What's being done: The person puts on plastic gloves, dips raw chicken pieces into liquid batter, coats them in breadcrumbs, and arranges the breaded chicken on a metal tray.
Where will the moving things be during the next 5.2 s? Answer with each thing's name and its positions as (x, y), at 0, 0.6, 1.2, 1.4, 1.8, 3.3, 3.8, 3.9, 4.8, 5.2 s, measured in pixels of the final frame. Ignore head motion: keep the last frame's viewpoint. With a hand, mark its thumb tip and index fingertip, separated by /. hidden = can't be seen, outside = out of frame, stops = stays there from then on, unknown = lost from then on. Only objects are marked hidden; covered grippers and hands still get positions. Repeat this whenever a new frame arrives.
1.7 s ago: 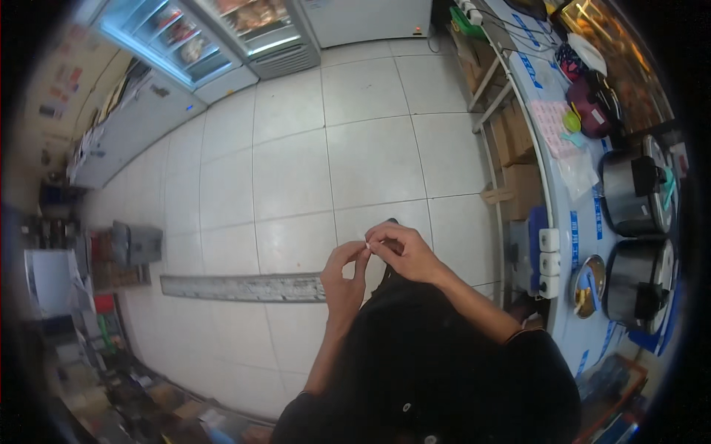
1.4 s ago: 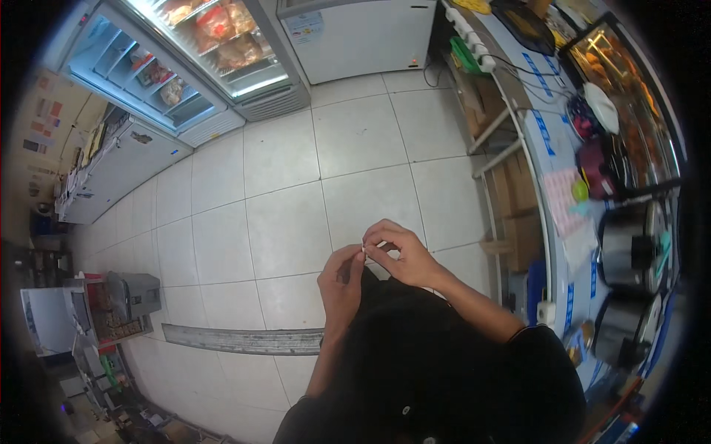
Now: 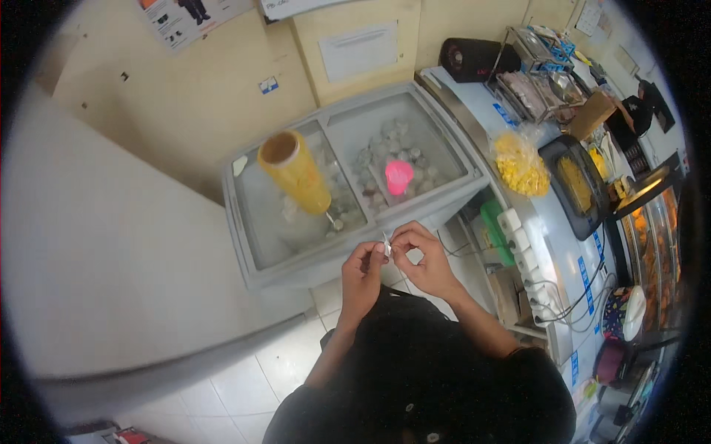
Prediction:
small white printed label: (387, 248) (355, 155) (402, 108) (397, 100) (391, 93) outside stops
white label backing paper: (387, 239) (427, 145) (356, 114) stops
left hand: (381, 247)/(386, 248) (345, 161)/(348, 163) (392, 117)/(393, 116) (392, 109)/(388, 105) (377, 101)/(364, 97) outside outside stops
right hand: (397, 255)/(397, 253) (436, 119)/(432, 121) (403, 123)/(407, 121) (398, 119)/(402, 112) (402, 101)/(405, 89) outside stops

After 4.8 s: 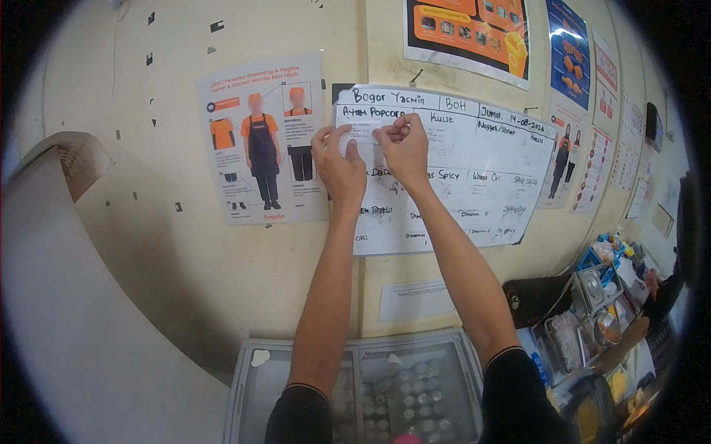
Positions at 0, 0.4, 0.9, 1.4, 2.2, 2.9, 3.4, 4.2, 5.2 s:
left hand: (352, 143)/(347, 129) (353, 143)/(347, 129) (354, 143)/(348, 129) (356, 135)/(344, 129) (354, 129)/(340, 132) (351, 142)/(337, 130) (359, 146)/(345, 119) (366, 288)/(343, 249) unknown
right hand: (378, 132)/(395, 126) (378, 132)/(396, 126) (379, 132)/(398, 126) (377, 130)/(398, 125) (385, 126)/(406, 125) (377, 140)/(401, 126) (398, 203)/(406, 193) (452, 399)/(455, 397) outside

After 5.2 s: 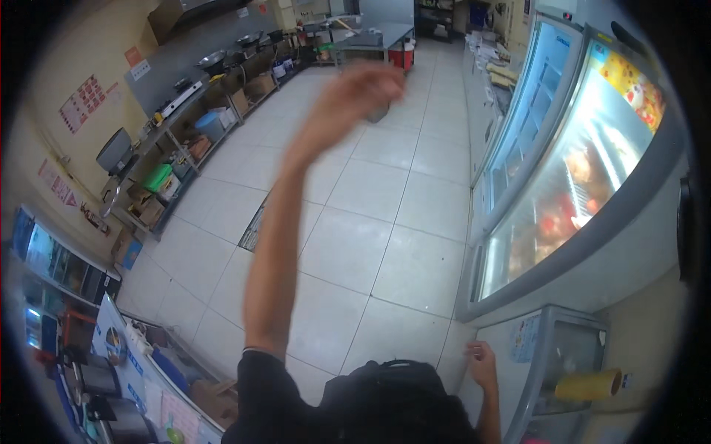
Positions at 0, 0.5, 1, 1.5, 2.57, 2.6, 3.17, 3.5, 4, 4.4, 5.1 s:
pink plastic cup: (537, 441) (537, 441) (537, 441) (530, 439) (319, 105) (315, 99) (333, 6) outside outside (426, 0) (491, 63)
left hand: (397, 91)/(400, 79) (269, 98)/(281, 77) (517, 102)/(527, 107) (479, 242)/(479, 237) (336, 226)/(334, 229) (332, 230)/(331, 232) (329, 174)/(330, 180) (319, 131)/(318, 136) (362, 105)/(362, 108) (394, 99)/(394, 102) (436, 73)/(432, 74)
right hand: (472, 354)/(472, 347) outside/(472, 443) outside (533, 427)/(540, 433) (321, 118)/(316, 101) (318, 111)/(313, 95) (334, 11)/(336, 7) (344, 1)/outside (388, 2)/outside (423, 2)/outside (488, 66)/(496, 68)

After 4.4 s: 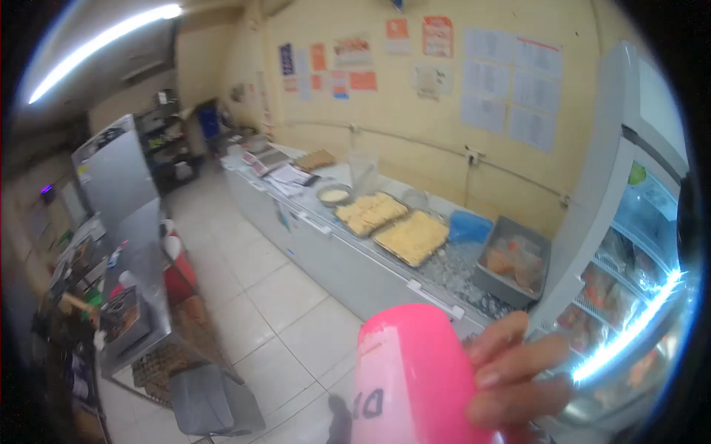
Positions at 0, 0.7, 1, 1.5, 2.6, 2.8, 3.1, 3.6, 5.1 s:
pink plastic cup: (413, 375) (455, 265) (466, 268) (465, 220) (449, 200) stops
left hand: (311, 441)/(310, 439) (293, 314)/(289, 322) (308, 285)/(302, 295) (331, 263)/(326, 272) (348, 264)/(346, 266) (358, 273)/(358, 275) (358, 298)/(360, 300) (357, 325)/(360, 328) (328, 391)/(329, 390)
right hand: outside/(484, 430) (440, 264)/(460, 258) (456, 264)/(471, 264) (457, 216)/(474, 217) (331, 210)/(328, 210) (321, 230)/(322, 241) (313, 218)/(310, 234) (323, 230)/(320, 238) (302, 305)/(307, 309)

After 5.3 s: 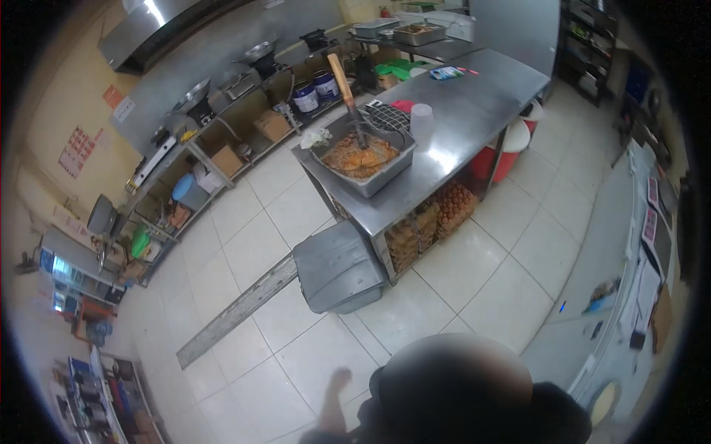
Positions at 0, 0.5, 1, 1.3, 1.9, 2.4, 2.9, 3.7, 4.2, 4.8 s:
crumpled clear plastic gloves: (315, 138) (320, 130) (320, 128) (324, 116) (372, 252) outside outside outside outside outside
left hand: (347, 367)/(350, 365) (315, 143)/(302, 140) (306, 125)/(305, 129) (304, 124)/(307, 125) (364, 277)/(358, 271) outside outside outside outside outside
right hand: (463, 359)/(468, 360) (475, 306)/(478, 307) (482, 280)/(482, 281) (462, 206)/(461, 211) (374, 245)/(368, 236) (352, 428)/(344, 432) outside outside outside outside

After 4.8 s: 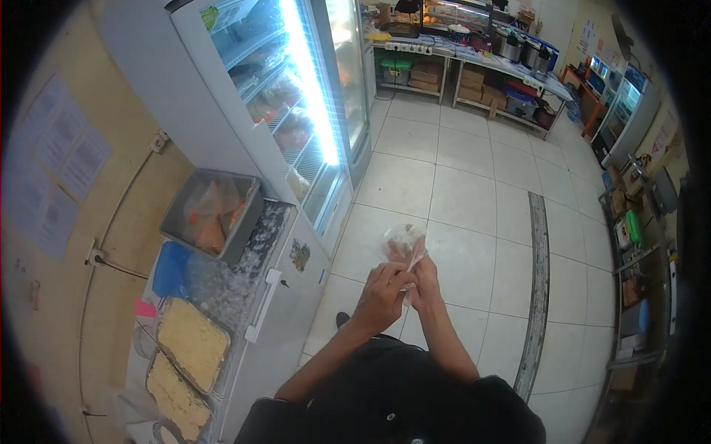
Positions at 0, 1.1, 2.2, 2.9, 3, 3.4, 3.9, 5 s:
crumpled clear plastic gloves: (402, 266) hidden hidden (222, 392) (221, 390) (210, 394) (209, 399) outside
left hand: (405, 289)/(413, 281) (420, 331)/(424, 321) (234, 375)/(233, 372) (219, 391)/(218, 388) (219, 389)/(216, 386) (205, 388)/(205, 386) (209, 401)/(196, 393) outside
right hand: (420, 240)/(400, 231) (429, 280)/(404, 276) (221, 357)/(200, 335) (206, 343)/(189, 327) (210, 337)/(195, 323) (208, 348)/(194, 338) (192, 344)/(182, 338) (177, 429)/(179, 431)

